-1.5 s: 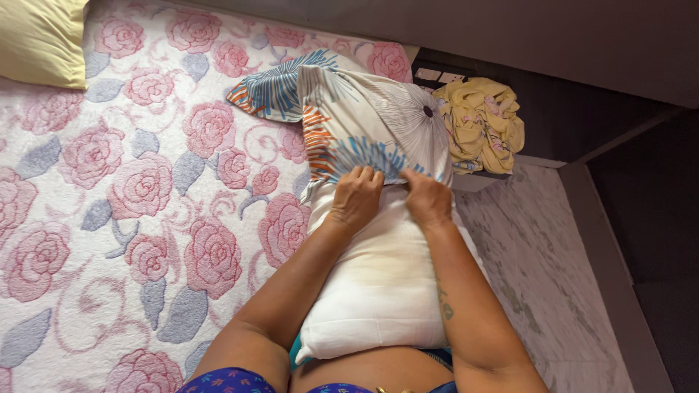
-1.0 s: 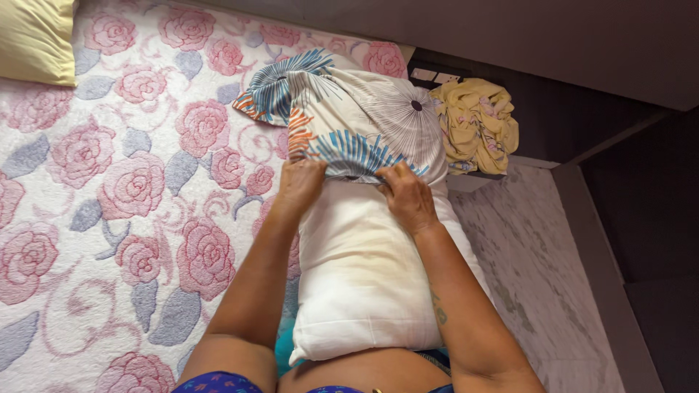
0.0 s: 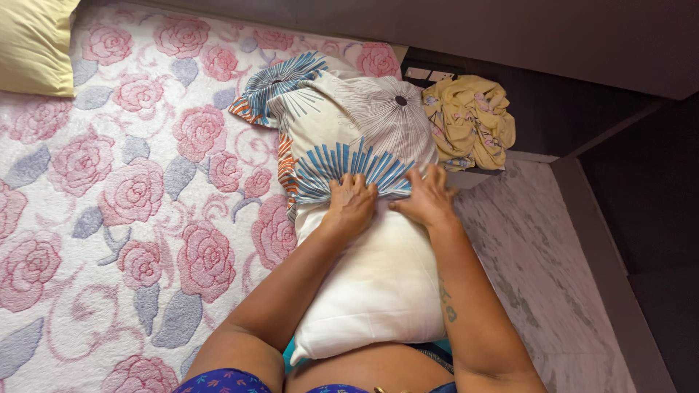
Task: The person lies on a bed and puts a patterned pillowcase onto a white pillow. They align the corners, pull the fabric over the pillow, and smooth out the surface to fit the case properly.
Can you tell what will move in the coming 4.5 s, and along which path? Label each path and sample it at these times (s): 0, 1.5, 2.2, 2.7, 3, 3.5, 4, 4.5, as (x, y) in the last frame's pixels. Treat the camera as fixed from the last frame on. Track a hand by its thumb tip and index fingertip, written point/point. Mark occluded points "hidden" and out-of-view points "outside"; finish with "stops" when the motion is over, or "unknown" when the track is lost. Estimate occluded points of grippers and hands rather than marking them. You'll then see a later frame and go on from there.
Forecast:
white pillow: (374, 235) (334, 184) (331, 183) (330, 184) (334, 182) (329, 189) (338, 185) (329, 193)
cream pillowcase with blue starburst pattern: (355, 136) (314, 98) (322, 100) (315, 100) (319, 97) (316, 103) (320, 99) (311, 107)
left hand: (371, 210)/(369, 190) (338, 193)/(338, 189) (350, 172)/(353, 151) (333, 161)/(331, 148) (329, 165)/(332, 161) (286, 155)/(288, 142) (281, 154)/(278, 148) (273, 185)/(276, 183)
right hand: (392, 206)/(405, 177) (373, 156)/(375, 151) (401, 177)/(398, 175) (356, 192)/(353, 161) (351, 178)/(341, 152) (343, 171)/(341, 171) (319, 182)/(315, 157) (334, 169)/(329, 165)

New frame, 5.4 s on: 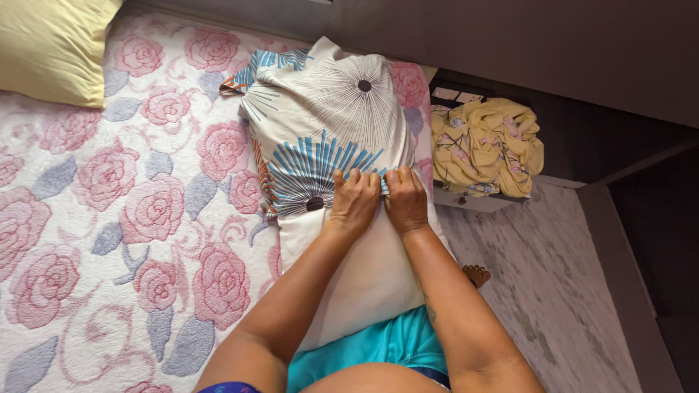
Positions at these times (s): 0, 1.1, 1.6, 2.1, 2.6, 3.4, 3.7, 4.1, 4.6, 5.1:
white pillow: (344, 213) (342, 224) (346, 220) (455, 165) (392, 154) (384, 161) (382, 175) (382, 200) (394, 216) (393, 214)
cream pillowcase with blue starburst pattern: (331, 131) (325, 140) (328, 136) (394, 52) (307, 103) (305, 103) (313, 109) (333, 130) (347, 142) (343, 142)
left hand: (373, 189)/(375, 181) (400, 224)/(392, 185) (399, 217)/(390, 181) (354, 154)/(352, 108) (347, 172)/(337, 145) (329, 174)/(325, 157) (351, 171)/(355, 160) (361, 202)/(359, 194) (362, 245)/(364, 241) (392, 220)/(388, 191)
right hand: (390, 184)/(387, 177) (412, 175)/(412, 169) (394, 181)/(398, 172) (373, 142)/(377, 115) (362, 193)/(347, 158) (374, 189)/(394, 156) (384, 173)/(382, 163) (364, 208)/(376, 180) (366, 222)/(374, 191) (387, 219)/(394, 189)

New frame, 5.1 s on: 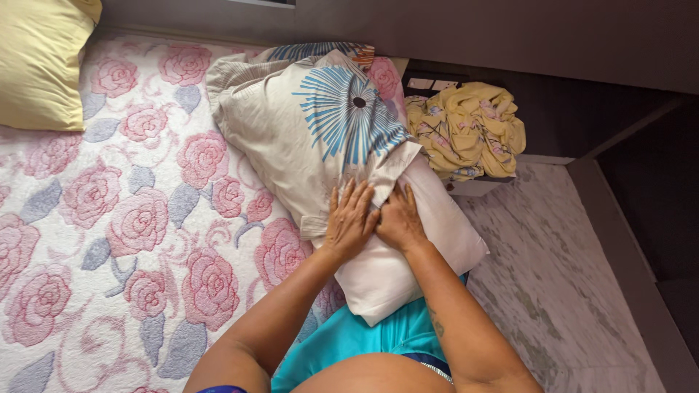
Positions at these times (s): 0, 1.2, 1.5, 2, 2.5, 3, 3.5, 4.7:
white pillow: (377, 207) (374, 209) (373, 213) (369, 219) (380, 223) (372, 223) (374, 223) (355, 225)
cream pillowcase with blue starburst pattern: (320, 142) (317, 137) (316, 141) (320, 136) (330, 139) (327, 146) (336, 146) (334, 148)
left hand: (376, 213)/(369, 186) (367, 210)/(377, 189) (367, 210)/(374, 197) (349, 209)/(364, 193) (387, 217)/(396, 200) (384, 225)/(391, 208) (381, 223)/(383, 219) (370, 211)/(370, 208)
right hand: (371, 213)/(376, 183) (395, 211)/(398, 176) (399, 210)/(413, 178) (389, 205)/(396, 206) (414, 206)/(427, 174) (411, 215)/(395, 195) (406, 212)/(404, 210) (406, 208)/(408, 200)

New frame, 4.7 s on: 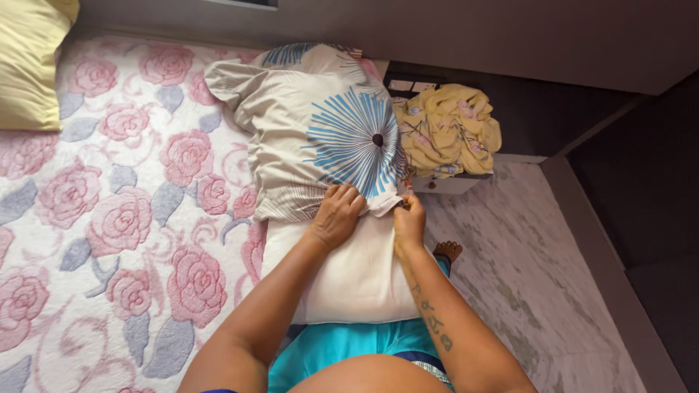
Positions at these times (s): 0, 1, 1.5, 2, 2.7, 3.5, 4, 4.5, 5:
white pillow: (344, 218) (348, 221) (346, 224) (350, 221) (348, 224) (345, 231) (344, 236) (345, 234) (348, 230)
cream pillowcase with blue starburst pattern: (322, 142) (336, 145) (338, 147) (341, 143) (345, 143) (343, 145) (337, 150) stops
left hand: (358, 203)/(358, 200) (371, 218)/(354, 222) (364, 213)/(353, 217) (365, 213)/(357, 201) (317, 205)/(320, 202) (302, 209)/(309, 200) (315, 235)/(315, 230) (355, 255)/(350, 211) (370, 217)/(373, 211)
right hand: (393, 202)/(396, 194) (390, 218)/(395, 225) (373, 228)/(371, 210) (371, 231)/(371, 221) (363, 213)/(349, 190) (367, 230)/(357, 217) (350, 229)/(342, 226) (357, 242)/(351, 229) (395, 210)/(391, 204)

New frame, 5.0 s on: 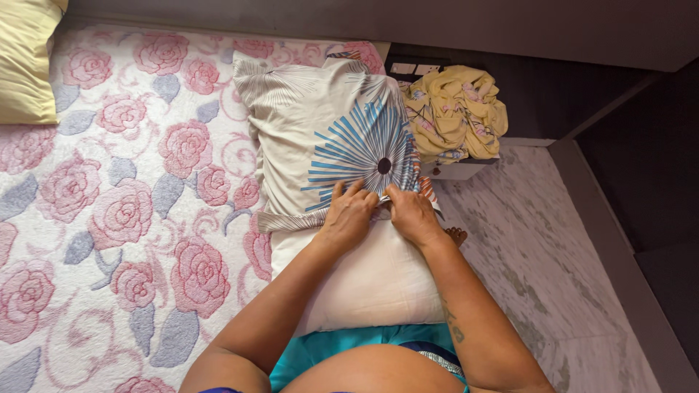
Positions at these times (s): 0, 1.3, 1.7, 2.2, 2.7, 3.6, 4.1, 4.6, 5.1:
cream pillowcase with blue starburst pattern: (331, 140) (337, 147) (333, 125) (324, 140) (324, 145) (337, 148) (342, 147) (350, 155) (345, 155)
left hand: (369, 210)/(373, 204) (388, 214)/(384, 185) (368, 201)/(356, 161) (384, 195)/(378, 170) (397, 206)/(389, 184) (382, 197)/(379, 181) (380, 188)/(375, 175) (376, 188)/(370, 175) (347, 182)/(326, 147)
right hand: (395, 202)/(391, 196) (396, 192)/(398, 191) (375, 178)/(396, 158) (424, 213)/(415, 192) (409, 232)/(407, 227) (389, 224)/(391, 220) (376, 232)/(384, 206) (381, 251)/(379, 247) (372, 209)/(392, 167)

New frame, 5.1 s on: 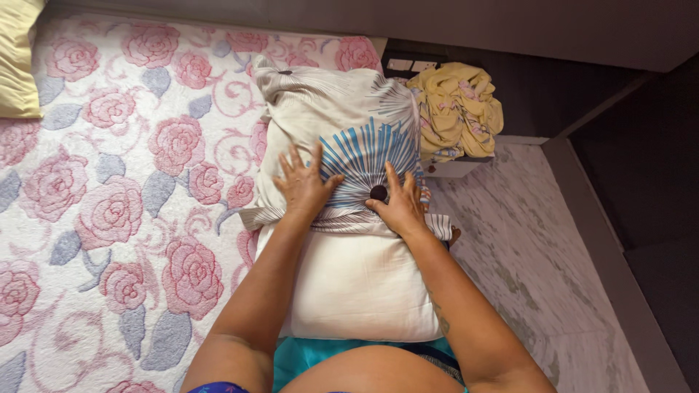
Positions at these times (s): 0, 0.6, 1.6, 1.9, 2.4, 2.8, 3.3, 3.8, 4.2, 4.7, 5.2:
white pillow: (349, 229) (341, 219) (309, 182) (314, 179) (315, 178) (319, 177) (313, 181) (311, 185) stops
cream pillowcase with blue starburst pattern: (341, 151) (324, 127) (284, 100) (288, 99) (286, 102) (281, 109) (278, 117) (280, 120) (283, 119) (282, 121) (288, 129)
left hand: (343, 179)/(322, 143) (296, 149)/(300, 146) (259, 181)/(260, 175) (279, 180)/(278, 175) (272, 184)/(274, 180) (298, 232)/(298, 233) (326, 168)/(331, 149) (328, 181)/(330, 156) (349, 168)/(339, 134) (356, 170)/(352, 145) (360, 168)/(347, 140)
right hand: (368, 206)/(388, 163) (376, 158)/(372, 150) (341, 175)/(333, 158) (302, 228)/(294, 173) (300, 219)/(299, 184) (303, 201)/(298, 181) (329, 198)/(331, 190) (347, 195)/(343, 194) (336, 222)/(332, 208) (362, 193)/(366, 188) (358, 217)/(359, 208)

